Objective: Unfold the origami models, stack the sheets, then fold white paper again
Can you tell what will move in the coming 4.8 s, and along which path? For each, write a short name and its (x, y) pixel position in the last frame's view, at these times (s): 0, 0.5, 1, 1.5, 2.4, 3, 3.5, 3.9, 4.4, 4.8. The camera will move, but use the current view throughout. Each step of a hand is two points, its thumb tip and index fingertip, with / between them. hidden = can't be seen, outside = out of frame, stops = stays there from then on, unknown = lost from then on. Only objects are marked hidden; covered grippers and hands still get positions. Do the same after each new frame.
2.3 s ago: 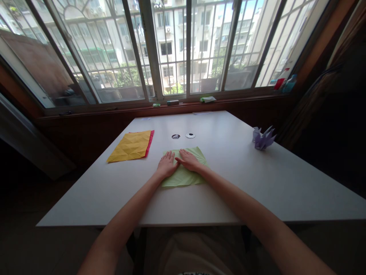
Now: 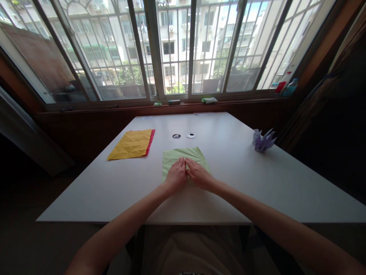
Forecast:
light green paper sheet: (184, 166) (185, 167) (186, 166) (185, 166) (185, 165) (195, 173) (200, 167) (196, 167) (199, 166) (198, 164)
left hand: (185, 171)/(185, 161) (178, 178)/(174, 166) (183, 161)/(182, 154) (177, 162)/(175, 155) (180, 156)/(178, 150) (179, 154)/(171, 158) (189, 161)/(188, 160) (191, 162)/(189, 154) (194, 158)/(189, 153) (192, 156)/(188, 148)
right hand: (187, 169)/(185, 160) (197, 179)/(198, 166) (190, 160)/(186, 150) (190, 163)/(191, 154) unknown

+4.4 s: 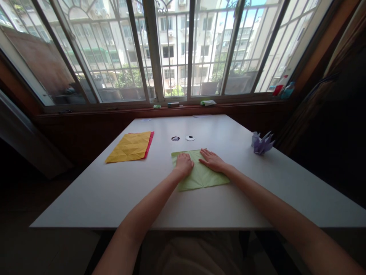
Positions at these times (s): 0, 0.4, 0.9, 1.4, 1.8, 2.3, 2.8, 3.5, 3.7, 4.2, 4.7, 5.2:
light green paper sheet: (197, 170) (196, 167) (196, 167) (194, 178) (188, 173) (184, 174) (177, 138) (189, 165) (187, 165) stops
left hand: (192, 161)/(187, 156) (190, 159)/(186, 151) (182, 154)/(177, 149) (180, 151)/(179, 149) (177, 158)/(176, 152) (173, 157)/(171, 155) (164, 142)/(163, 144) (184, 165)/(184, 163) (185, 164)/(184, 159) (181, 167)/(179, 159) stops
right hand: (199, 160)/(199, 152) (199, 159)/(201, 151) (201, 155)/(204, 148) (191, 156)/(190, 151) (189, 149)/(190, 149) (189, 151)/(189, 147) (202, 133)/(201, 133) (197, 144)/(193, 142) (185, 149)/(181, 148) (186, 152)/(184, 149) (186, 158)/(188, 151) (194, 156)/(197, 149)

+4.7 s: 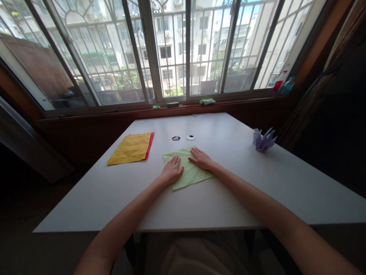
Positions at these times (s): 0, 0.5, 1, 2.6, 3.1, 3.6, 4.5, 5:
light green paper sheet: (188, 168) (189, 168) (187, 167) hidden (134, 147) stops
purple origami crane: (264, 142) (264, 142) (264, 142) (264, 142) (264, 142) (238, 147) (194, 156) (187, 156)
right hand: (188, 157)/(189, 150) (196, 155)/(198, 148) (203, 155)/(205, 147) (209, 147)/(207, 148) (224, 142)/(224, 136) unknown

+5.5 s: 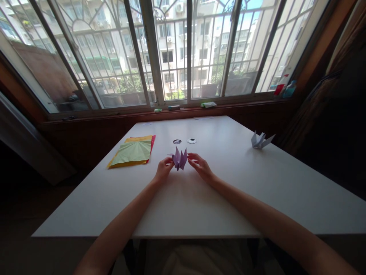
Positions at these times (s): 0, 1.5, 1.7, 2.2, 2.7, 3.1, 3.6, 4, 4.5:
purple origami crane: (180, 161) (184, 167) (184, 167) (185, 164) (185, 170) stops
left hand: (177, 162)/(177, 162) (180, 163)/(180, 162) (179, 162)/(179, 161) (175, 158)/(176, 157) (169, 154)/(171, 154) (166, 151)/(173, 157) (171, 155)/(170, 163) (175, 156)/(178, 163) (180, 164)/(181, 167)
right hand: (188, 160)/(187, 155) (185, 170)/(185, 158) (184, 173)/(184, 164) (186, 167)/(185, 168) (186, 174)/(181, 171) (185, 173)/(181, 170) (184, 174)/(180, 171) (187, 168)/(184, 173) (187, 165)/(184, 169)

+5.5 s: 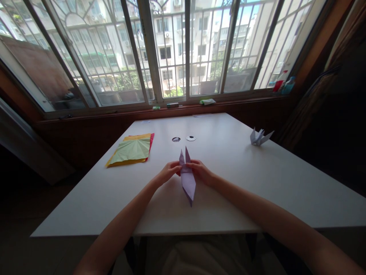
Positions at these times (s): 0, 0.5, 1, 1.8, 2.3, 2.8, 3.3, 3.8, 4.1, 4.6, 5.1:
purple origami crane: (187, 174) (185, 172) (183, 169) (185, 169) (182, 166) (182, 164) (183, 164) (180, 162) (182, 165) (187, 159) (186, 153)
left hand: (184, 167)/(185, 169) (183, 163)/(180, 169) (185, 164)/(181, 169) (187, 167)/(183, 168) (181, 160)/(177, 161) (185, 167)/(182, 158) (179, 159)/(178, 157) (175, 158)/(178, 153) (177, 160)/(182, 154) (184, 165)/(189, 156) (183, 165)/(188, 157)
right hand: (185, 164)/(182, 165) (185, 162)/(190, 163) (184, 165)/(187, 168) (186, 163)/(187, 166) (188, 160)/(192, 160) (185, 164)/(185, 160) (184, 169)/(186, 161) (184, 167)/(186, 164) (185, 166)/(185, 162) (187, 165)/(188, 160) (188, 161)/(188, 152)

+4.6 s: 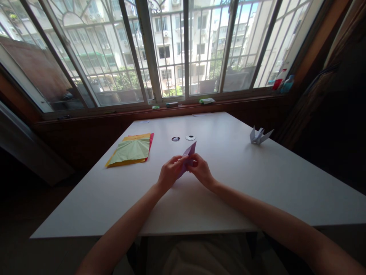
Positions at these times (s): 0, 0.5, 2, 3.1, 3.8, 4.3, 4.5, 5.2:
left hand: (183, 165)/(188, 156) (182, 165)/(187, 157) (183, 162)/(181, 154) (178, 159)/(181, 161) (180, 160)/(180, 153) (181, 161)/(181, 160) (182, 162)/(179, 163) (178, 159)/(176, 160)
right hand: (186, 165)/(188, 160) (187, 161)/(187, 152) (187, 160)/(187, 163) (185, 161)/(184, 163) (185, 161)/(184, 163) (185, 161)/(184, 163) (186, 160)/(185, 162) (187, 159)/(188, 160)

